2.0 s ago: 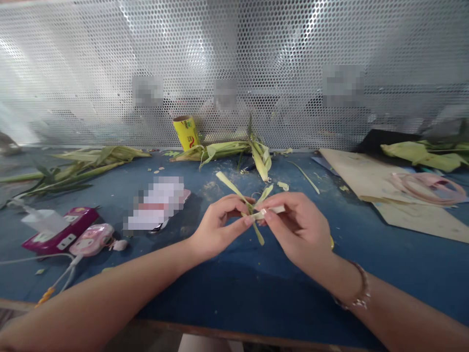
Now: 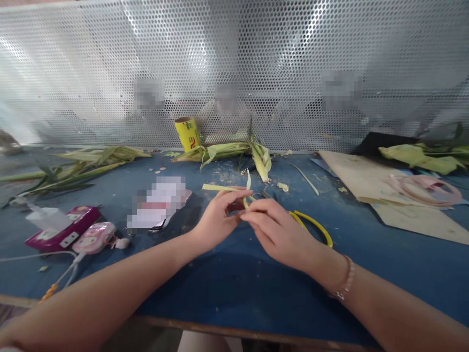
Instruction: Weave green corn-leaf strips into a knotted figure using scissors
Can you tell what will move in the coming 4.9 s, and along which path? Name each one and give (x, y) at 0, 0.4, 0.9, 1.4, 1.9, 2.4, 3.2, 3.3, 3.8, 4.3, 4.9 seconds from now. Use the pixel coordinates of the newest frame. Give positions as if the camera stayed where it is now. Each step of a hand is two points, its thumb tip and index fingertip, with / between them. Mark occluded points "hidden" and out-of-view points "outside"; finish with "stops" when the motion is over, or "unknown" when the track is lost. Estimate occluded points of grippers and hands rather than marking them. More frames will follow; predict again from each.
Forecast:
woven green corn-leaf strips: (245, 200) (248, 204) (247, 203) (241, 200) (244, 202) (250, 210) (245, 202) (246, 203) (251, 210) stops
left hand: (245, 212)/(254, 195) (255, 217)/(250, 207) (252, 211)/(238, 217) (245, 199)/(230, 209) (246, 206)/(243, 212) (258, 224)/(252, 224) (248, 204)/(240, 213) (251, 208)/(241, 216) (256, 224)/(249, 230) (259, 223)/(246, 216) (255, 212)/(245, 209)
right hand: (253, 224)/(242, 224) (257, 206)/(258, 205) (258, 202)/(259, 202) (261, 217)/(248, 209) (257, 222)/(251, 222) (258, 206)/(254, 212) (265, 196)/(263, 203) (266, 195)/(265, 202) (256, 208)/(261, 213) (259, 198)/(261, 215) (254, 203)/(255, 212)

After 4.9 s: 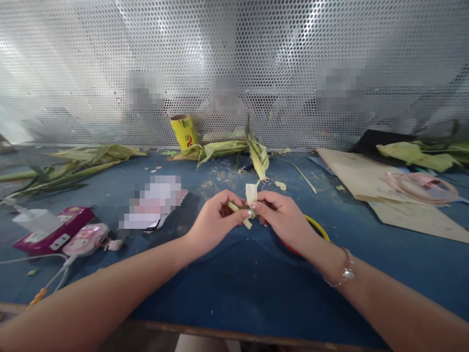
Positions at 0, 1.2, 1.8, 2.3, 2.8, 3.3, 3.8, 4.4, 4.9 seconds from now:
woven green corn-leaf strips: (248, 207) (242, 216) (243, 210) (246, 208) (248, 209) (250, 211) (251, 216) (248, 213) (247, 216)
left hand: (251, 212)/(241, 209) (244, 202)/(235, 213) (232, 205)/(236, 199) (242, 199)/(241, 205) (247, 204)/(241, 211) (249, 205)/(242, 212) (253, 206)/(246, 216) (246, 200)/(240, 214) (243, 199)/(240, 212)
right hand: (250, 203)/(251, 212) (248, 212)/(245, 219) (246, 209)/(256, 198) (249, 205)/(261, 195) (249, 204)/(256, 197) (257, 195)/(261, 208) (254, 199)/(257, 206) (255, 198)/(253, 201) (252, 200)/(245, 207)

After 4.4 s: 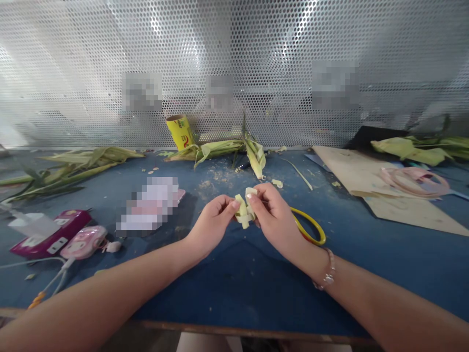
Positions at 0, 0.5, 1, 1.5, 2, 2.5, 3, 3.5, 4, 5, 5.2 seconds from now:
woven green corn-leaf strips: (244, 211) (243, 215) (235, 214) (243, 206) (238, 210) (236, 209) (241, 204) (246, 204) (243, 196) (249, 203) (252, 205)
left hand: (241, 199)/(236, 213) (239, 198)/(236, 211) (231, 191)/(231, 208) (239, 202)/(245, 203) (235, 201)/(234, 207) (229, 194)/(228, 205) (229, 195)/(228, 202) (226, 197)/(225, 206) (215, 181)/(213, 192) (219, 197)/(221, 200) (223, 198)/(224, 201)
right hand: (250, 196)/(249, 199) (247, 199)/(241, 206) (241, 202)/(234, 210) (250, 194)/(243, 200) (245, 199)/(236, 204) (244, 199)/(232, 200) (253, 187)/(244, 194) (259, 178)/(251, 186) (263, 176)/(253, 182) (250, 183)/(243, 201) (248, 184)/(242, 201)

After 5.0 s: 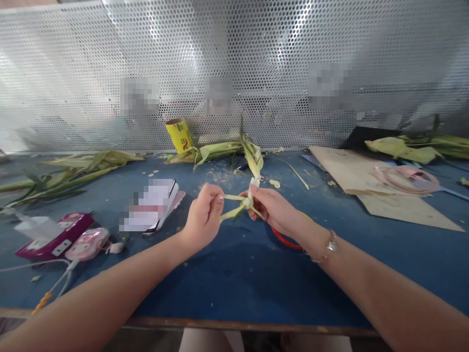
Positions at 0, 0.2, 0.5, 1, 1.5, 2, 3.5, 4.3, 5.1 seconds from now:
woven green corn-leaf strips: (247, 202) (250, 204) (251, 204) (247, 208) (243, 207) (235, 211) (230, 209) (232, 209) (240, 207)
left hand: (219, 197)/(221, 200) (223, 198)/(223, 201) (236, 197)/(238, 200) (245, 204)/(242, 209) (239, 205)/(241, 217) (232, 204)/(233, 213) (222, 192)/(221, 205) (219, 192)/(221, 203) (239, 205)/(231, 207)
right hand: (248, 183)/(242, 201) (246, 184)/(240, 201) (253, 186)/(247, 198) (249, 199)/(239, 203) (246, 205)/(235, 203) (236, 204)/(227, 213) (235, 203)/(237, 215) (238, 199)/(239, 210) (245, 199)/(247, 209)

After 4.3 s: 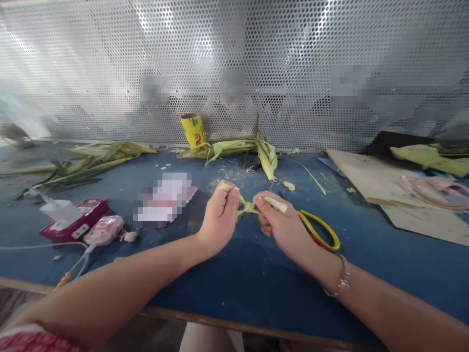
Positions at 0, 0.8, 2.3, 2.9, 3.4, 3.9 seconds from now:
woven green corn-leaf strips: (248, 207) (256, 206) (259, 202) (259, 200) (248, 208) (241, 212)
left hand: (236, 188)/(237, 200) (256, 203)/(247, 205) (252, 207)/(255, 214) (250, 194)/(261, 192) (249, 188)/(247, 211) (237, 186)/(233, 203)
right hand: (255, 197)/(255, 208) (262, 197)/(262, 208) (265, 191)/(268, 203) (266, 190)/(267, 202) (256, 209)/(251, 214) (247, 210)/(246, 223)

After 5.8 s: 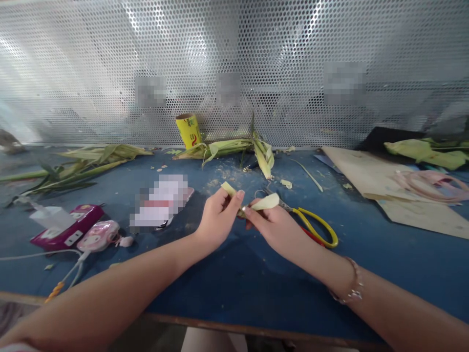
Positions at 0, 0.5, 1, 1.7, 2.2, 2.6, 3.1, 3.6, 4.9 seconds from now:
woven green corn-leaf strips: (243, 210) (244, 208) (242, 208) (246, 209) (244, 213) (242, 212) (254, 205) (257, 203) (254, 198)
left hand: (243, 192)/(238, 206) (237, 188)/(235, 207) (237, 185)/(234, 202) (242, 193)/(238, 207) (237, 190)/(232, 206) (236, 188)/(233, 202) (251, 212)/(250, 203) (253, 206)/(249, 212) (254, 202)/(248, 197)
right hand: (244, 208)/(251, 225) (250, 209)/(250, 228) (244, 212)/(246, 228) (252, 217)/(247, 228) (248, 223)/(251, 232) (246, 221)/(258, 233) (255, 194)/(257, 210) (256, 190)/(260, 204) (258, 193)/(259, 198)

